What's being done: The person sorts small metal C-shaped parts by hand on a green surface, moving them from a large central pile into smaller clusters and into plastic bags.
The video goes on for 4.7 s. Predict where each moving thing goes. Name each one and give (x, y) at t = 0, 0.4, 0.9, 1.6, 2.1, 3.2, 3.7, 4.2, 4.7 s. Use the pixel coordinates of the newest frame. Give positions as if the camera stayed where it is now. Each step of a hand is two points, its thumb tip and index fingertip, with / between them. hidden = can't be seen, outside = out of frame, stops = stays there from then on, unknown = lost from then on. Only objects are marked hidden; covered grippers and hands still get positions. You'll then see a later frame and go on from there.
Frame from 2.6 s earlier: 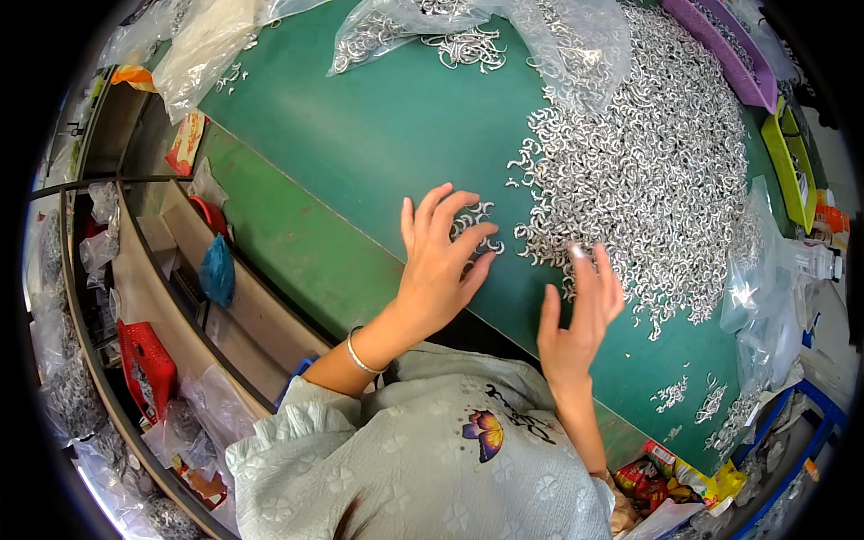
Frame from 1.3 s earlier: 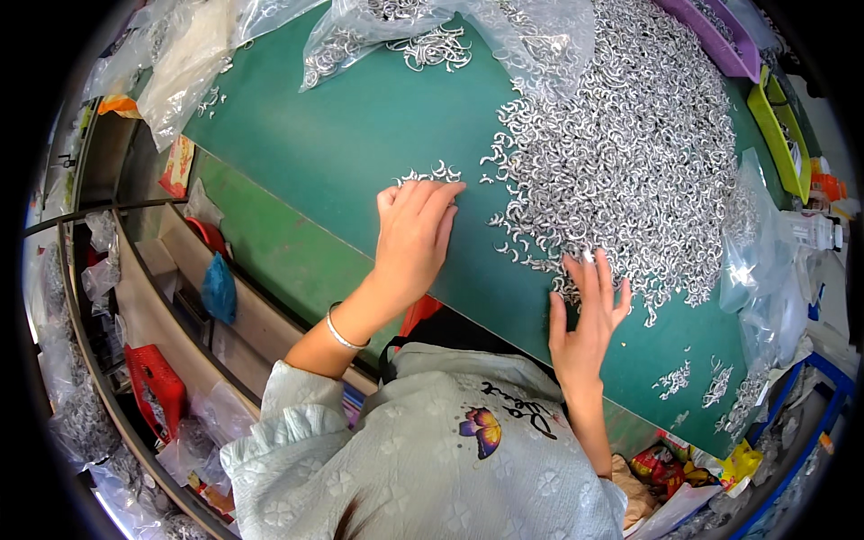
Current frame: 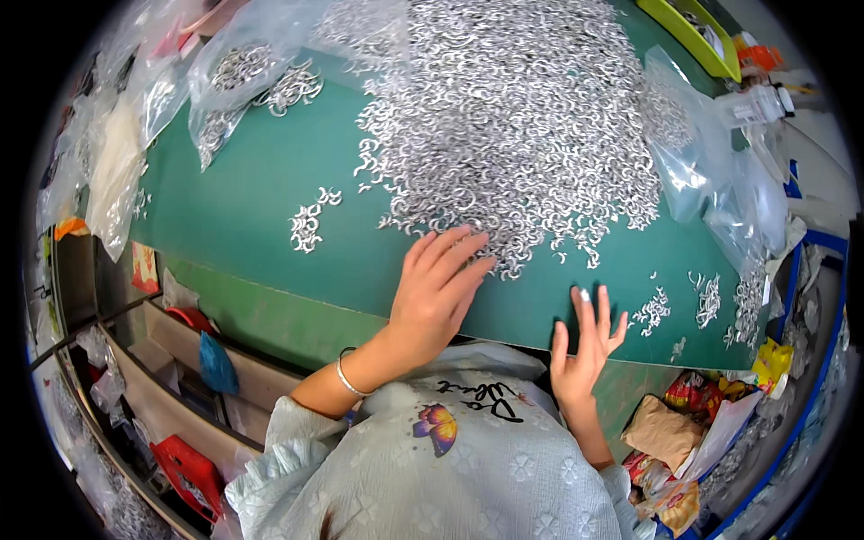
left hand: (469, 281)/(486, 261) (499, 289)/(517, 274) (485, 265)/(503, 254) (527, 305)/(550, 285) (436, 238)/(436, 209) (527, 275)/(551, 258) (472, 270)/(495, 262) stops
right hand: (561, 324)/(580, 294) (578, 309)/(616, 279) (559, 291)/(582, 263) (532, 307)/(560, 271) (554, 290)/(557, 274) (712, 315)/(722, 314) (708, 300)/(722, 298) (710, 343)/(724, 344) (713, 342)/(724, 343)

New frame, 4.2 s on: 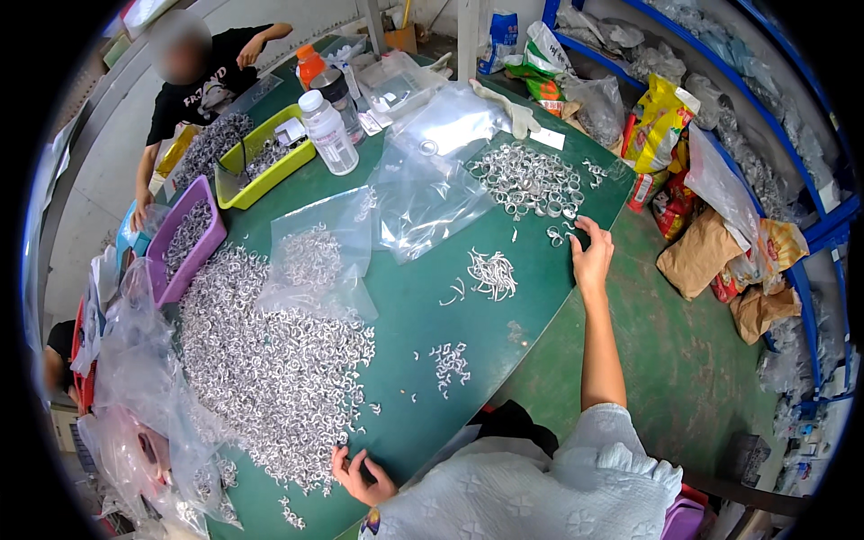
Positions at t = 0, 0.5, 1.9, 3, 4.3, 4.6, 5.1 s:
silver metal ring part: (568, 227) (572, 227) (572, 224) (451, 258) (352, 217) (289, 163) hidden
left hand: (364, 463)/(363, 452) (365, 460)/(365, 450) (376, 456)/(375, 449) (375, 456)/(374, 449) (360, 475)/(356, 467) (363, 474)/(361, 467) (403, 479)/(385, 477)
right hand: (572, 239)/(579, 220) (573, 234)/(578, 221) (571, 226)/(573, 215) (462, 259)/(450, 246) (353, 231)/(350, 216) (284, 172)/(285, 162) (257, 116)/(262, 109)

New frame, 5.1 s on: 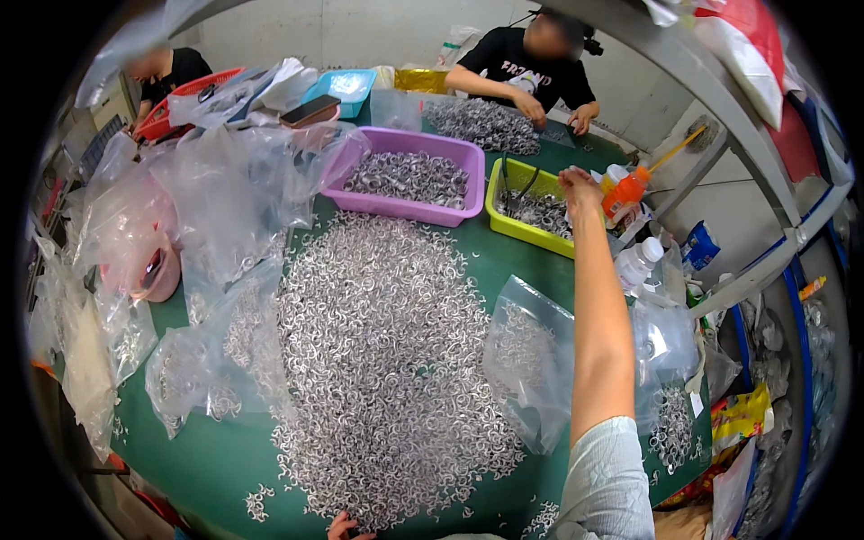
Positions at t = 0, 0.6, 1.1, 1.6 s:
left hand: (363, 533)/(347, 518) outside/(349, 530) outside/(346, 536) outside
right hand: (560, 166)/(567, 164) (569, 169)/(577, 168) (568, 159)/(572, 157) (549, 156)/(553, 151)

